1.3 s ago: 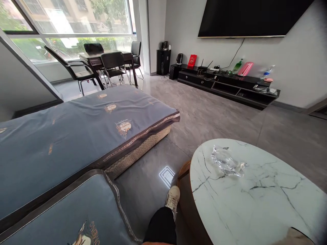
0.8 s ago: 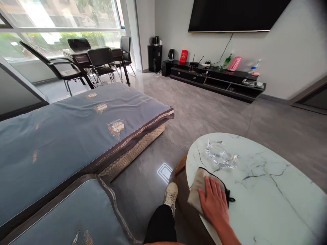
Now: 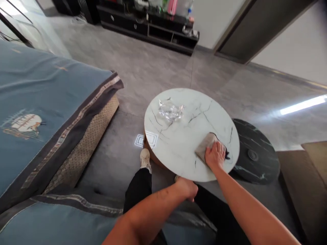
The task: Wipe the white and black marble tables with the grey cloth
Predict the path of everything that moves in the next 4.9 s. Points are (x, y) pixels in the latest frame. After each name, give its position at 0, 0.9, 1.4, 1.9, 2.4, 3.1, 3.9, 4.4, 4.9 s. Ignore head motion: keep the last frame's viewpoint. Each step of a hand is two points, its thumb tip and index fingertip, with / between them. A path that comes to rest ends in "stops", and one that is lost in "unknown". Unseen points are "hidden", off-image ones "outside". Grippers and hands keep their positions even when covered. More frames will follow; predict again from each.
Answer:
grey cloth with black trim: (211, 149) (215, 158) (197, 162) (188, 153) (219, 155) (186, 151) (204, 156) (181, 155) (189, 137)
right hand: (208, 147)/(215, 141) (211, 156)/(216, 148) (192, 161)/(197, 150) (187, 154)/(189, 142) (215, 153)/(222, 148) (178, 152)/(184, 140) (193, 153)/(199, 143) (169, 154)/(174, 141) (178, 136)/(183, 126)

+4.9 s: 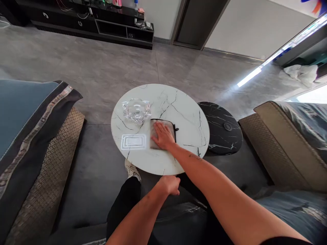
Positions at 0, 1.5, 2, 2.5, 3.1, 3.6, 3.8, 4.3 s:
grey cloth with black trim: (162, 134) (128, 144) (131, 152) (147, 159) (169, 159) (166, 148) (163, 136) (161, 120)
right hand: (152, 136)/(155, 124) (114, 151)/(118, 135) (122, 165)/(119, 149) (142, 174)/(137, 155) (163, 173)/(157, 155) (159, 154)/(156, 139) (155, 142)/(154, 128) (152, 124)/(151, 113)

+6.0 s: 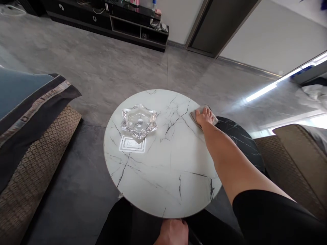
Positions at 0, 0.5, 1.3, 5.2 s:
grey cloth with black trim: (204, 117) (212, 137) (165, 127) (117, 122)
left hand: (183, 239)/(184, 229) outside/(186, 237) outside/(186, 234) unknown
right hand: (197, 110)/(205, 108) (212, 128)/(221, 128) (153, 130)/(155, 117) (102, 128)/(112, 111)

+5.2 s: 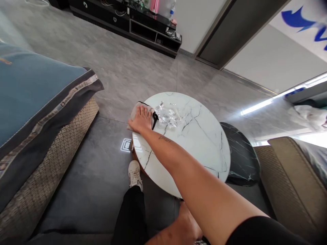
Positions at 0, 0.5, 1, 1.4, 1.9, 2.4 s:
grey cloth with black trim: (143, 116) (141, 141) (157, 172) (175, 181) (207, 182) (224, 165)
right hand: (130, 120)/(139, 107) (129, 151)/(130, 132) (151, 189)/(143, 169) (172, 203)/(163, 181) (203, 194)/(196, 173) (220, 161)/(225, 154)

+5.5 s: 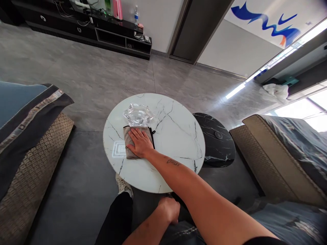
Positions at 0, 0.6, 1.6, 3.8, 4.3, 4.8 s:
grey cloth with black trim: (138, 142) (157, 139) (197, 141) (117, 149) (123, 170) (154, 178)
right hand: (126, 145)/(128, 132) (147, 141)/(148, 129) (191, 138)/(194, 131) (101, 156)/(107, 139) (115, 185)/(109, 167) (147, 196)/(141, 175)

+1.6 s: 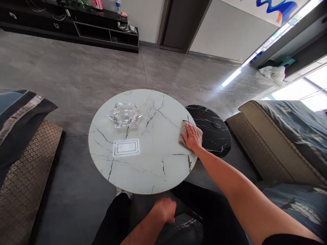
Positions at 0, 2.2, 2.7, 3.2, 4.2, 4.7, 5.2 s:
grey cloth with black trim: (190, 135) (105, 154) (112, 175) (145, 179) (191, 148) (192, 131) (174, 127)
right hand: (183, 133)/(187, 125) (87, 162)/(93, 144) (104, 192)/(97, 174) (140, 199)/(132, 177) (185, 151)/(186, 139) (186, 130)/(188, 122) (167, 130)/(166, 120)

